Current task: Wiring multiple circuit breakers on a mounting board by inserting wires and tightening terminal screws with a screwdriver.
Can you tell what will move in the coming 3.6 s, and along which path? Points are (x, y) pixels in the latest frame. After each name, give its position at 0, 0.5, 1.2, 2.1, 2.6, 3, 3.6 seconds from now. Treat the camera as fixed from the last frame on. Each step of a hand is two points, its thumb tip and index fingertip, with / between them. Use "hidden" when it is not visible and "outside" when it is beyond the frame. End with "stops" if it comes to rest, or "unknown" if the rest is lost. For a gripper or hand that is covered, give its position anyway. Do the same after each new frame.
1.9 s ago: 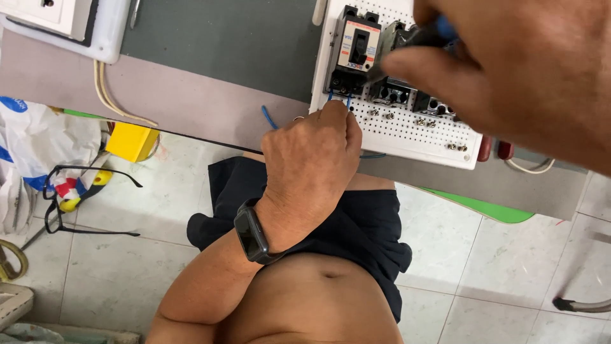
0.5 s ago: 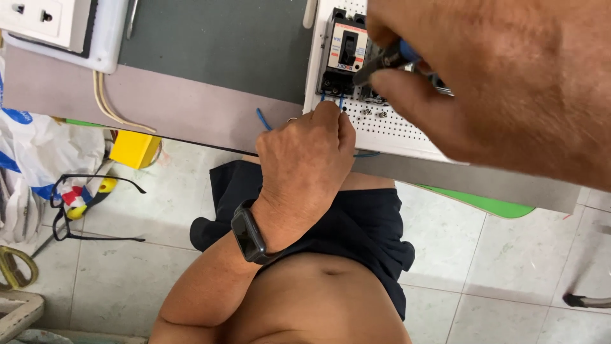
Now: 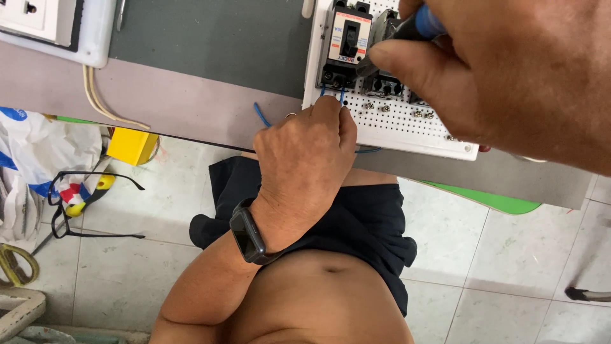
dark screwdriver with blue cap: hidden (434, 34) (461, 107) (421, 98) (421, 95) (426, 103) (423, 103)
short blue wire: (266, 122) (266, 122) (266, 122) (266, 122) (266, 122) (322, 143) (336, 145)
short darker blue wire: (358, 151) (365, 160) (350, 145) (345, 146) (351, 149) stops
left hand: (334, 109)/(329, 122) (344, 132)/(339, 129) (350, 153)/(359, 148) (350, 153)/(358, 149) (298, 159)/(306, 136) (301, 164)/(309, 158) (333, 186)/(328, 173)

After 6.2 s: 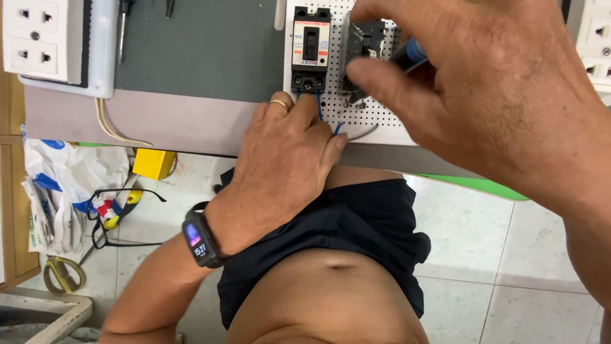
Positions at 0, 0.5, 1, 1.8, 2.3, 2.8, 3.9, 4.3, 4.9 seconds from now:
dark screwdriver with blue cap: hidden hidden (418, 77) (407, 84) (435, 76) (480, 65) (418, 98) (403, 108) (437, 106)
short blue wire: (336, 132) (340, 130) (335, 105) stops
short darker blue wire: (348, 140) (343, 120) (340, 113) (335, 115) stops
small metal terminal screw: (348, 103) (348, 103) (348, 103) (349, 99) (354, 96) (361, 89) (345, 82) (345, 85) (344, 79)
left hand: (340, 138)/(325, 142) (318, 130)/(317, 114) (328, 118)/(322, 129) (328, 118)/(327, 126) (324, 117)/(324, 132) (326, 113)/(326, 130) (330, 119)/(328, 127) (331, 118)/(329, 132) (328, 115)/(326, 137)

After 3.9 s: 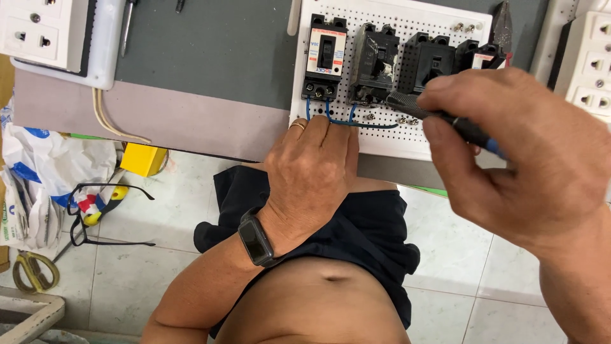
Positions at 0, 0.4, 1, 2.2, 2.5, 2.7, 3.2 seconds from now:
dark screwdriver with blue cap: (439, 117) (421, 125) (454, 125) (447, 129) (449, 134) (470, 134) (458, 111)
short blue wire: (351, 116) (354, 118) (351, 116) (336, 130) (341, 128) (345, 125) (354, 121)
left hand: (343, 128)/(340, 137) (344, 128)/(341, 141) (341, 124)/(339, 147) (333, 158)/(333, 156) (374, 126)/(372, 93) (366, 113)/(379, 95) (344, 126)/(352, 105)
right hand: (438, 116)/(436, 94) (428, 136)/(425, 129) (460, 119)/(500, 102) (434, 119)/(484, 80) (437, 126)/(489, 90) (470, 119)/(544, 88) (450, 89)/(495, 51)

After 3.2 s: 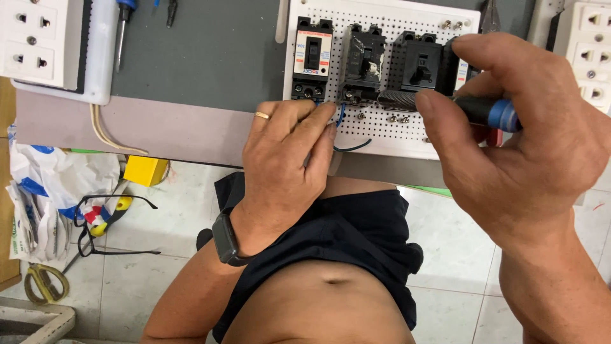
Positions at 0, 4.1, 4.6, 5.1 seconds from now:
dark screwdriver with blue cap: (439, 105) hidden hidden (403, 49)
left hand: (330, 126)/(335, 105) (324, 123)/(317, 127) (326, 120)/(319, 125) (329, 121)/(322, 128)

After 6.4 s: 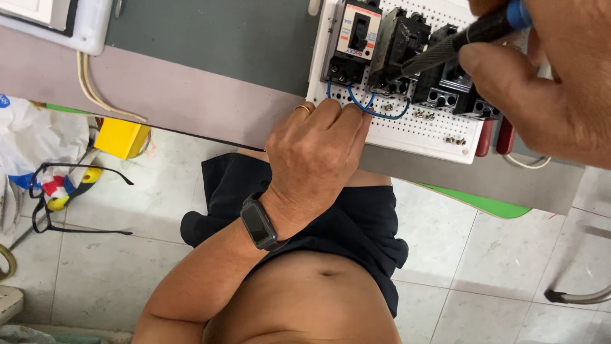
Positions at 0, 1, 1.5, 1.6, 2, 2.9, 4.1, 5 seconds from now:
dark screwdriver with blue cap: (458, 43) (459, 40) (454, 46) (452, 40) (463, 41) (479, 93) (441, 84) (447, 82)
short blue wire: (368, 106) (367, 105) (365, 106) (362, 104) (365, 105) (358, 114) stops
short darker blue wire: (377, 115) (377, 115) (377, 115) (377, 115) (377, 115) (355, 136) (365, 138) (359, 139)
left hand: (358, 109)/(350, 123) (356, 107)/(348, 123) (354, 110)/(347, 119) (352, 108)/(346, 110) (358, 110)/(354, 104) (377, 135)/(373, 138) (358, 132)/(355, 128) (359, 133)/(356, 129)
right hand: (466, 58)/(468, 6) (461, 41)/(474, 32) (460, 56)/(470, 15) (453, 53)/(474, 44) (461, 48)/(479, 32) (492, 53)/(511, 73) (422, 67)/(465, 26) (435, 90)/(429, 21)

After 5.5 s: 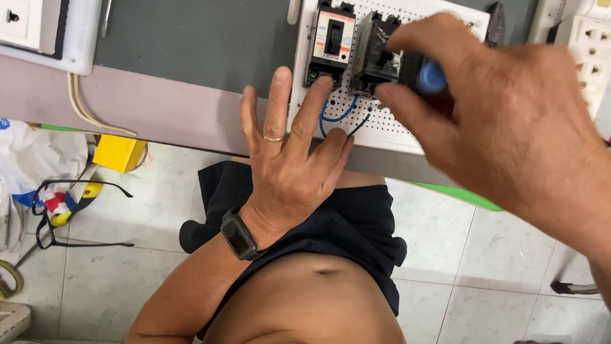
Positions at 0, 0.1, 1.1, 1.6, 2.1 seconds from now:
dark screwdriver with blue cap: (415, 86) (425, 90) (511, 107) (505, 116) (542, 138)
short darker blue wire: (346, 137) (349, 137) (373, 105) (363, 126) (338, 109)
left hand: (348, 125)/(336, 133) (351, 127)/(338, 135) (372, 102)/(364, 121) (384, 122)/(389, 111) (378, 137)/(376, 145)
right hand: (400, 83)/(406, 42) (424, 87)/(414, 55) (524, 97)/(526, 85) (531, 111)/(545, 102) (568, 139)/(609, 123)

